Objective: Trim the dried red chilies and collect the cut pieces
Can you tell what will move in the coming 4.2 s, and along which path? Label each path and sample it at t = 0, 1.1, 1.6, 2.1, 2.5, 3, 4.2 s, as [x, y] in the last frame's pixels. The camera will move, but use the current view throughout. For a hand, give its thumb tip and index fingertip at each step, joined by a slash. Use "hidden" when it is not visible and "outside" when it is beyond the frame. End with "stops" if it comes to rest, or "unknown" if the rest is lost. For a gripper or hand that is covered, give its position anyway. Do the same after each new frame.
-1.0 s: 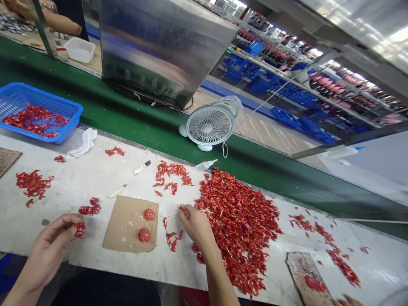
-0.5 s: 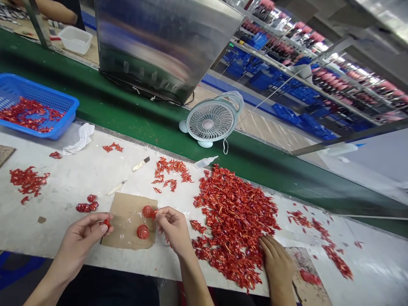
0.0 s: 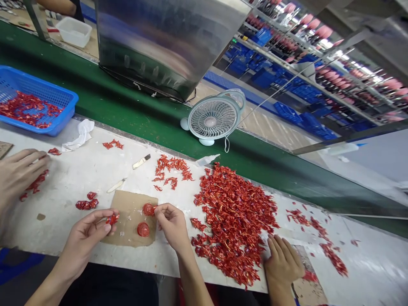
red chili pod: [112, 220] [141, 226] [142, 226] [196, 220] hidden hidden hidden
thin red chili piece: [153, 209] [146, 220] [146, 223] hidden hidden hidden hidden
red chili pod: [82, 205] [82, 205] [82, 205] [82, 205] [82, 205] [88, 195] [103, 228]
thin red chili piece: hidden hidden hidden hidden hidden [179, 233] [154, 210]
left hand: [110, 220]/[112, 213] [138, 230]/[138, 221] [136, 232]/[139, 225] [97, 217]/[100, 204] [82, 209]/[83, 202] [83, 207]/[82, 196] [103, 226]/[106, 220]
right hand: [155, 207]/[156, 213] [147, 222]/[145, 224] [144, 230]/[145, 228] [195, 220]/[202, 216] [231, 219]/[238, 217] [186, 235]/[178, 236] [155, 209]/[155, 214]

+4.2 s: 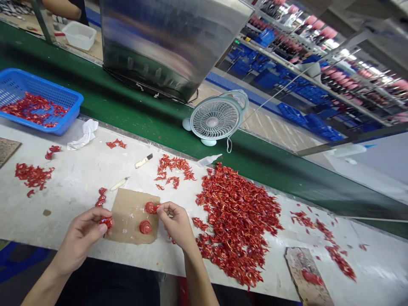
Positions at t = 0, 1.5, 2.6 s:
red chili pod: [107, 224] [148, 224] hidden
thin red chili piece: [156, 208] [148, 220] hidden
left hand: [107, 222]/[109, 216] [140, 228]/[142, 217] [106, 192]/[106, 189]
right hand: [158, 207]/[158, 212] [149, 223]/[147, 224] [229, 218]/[236, 217]

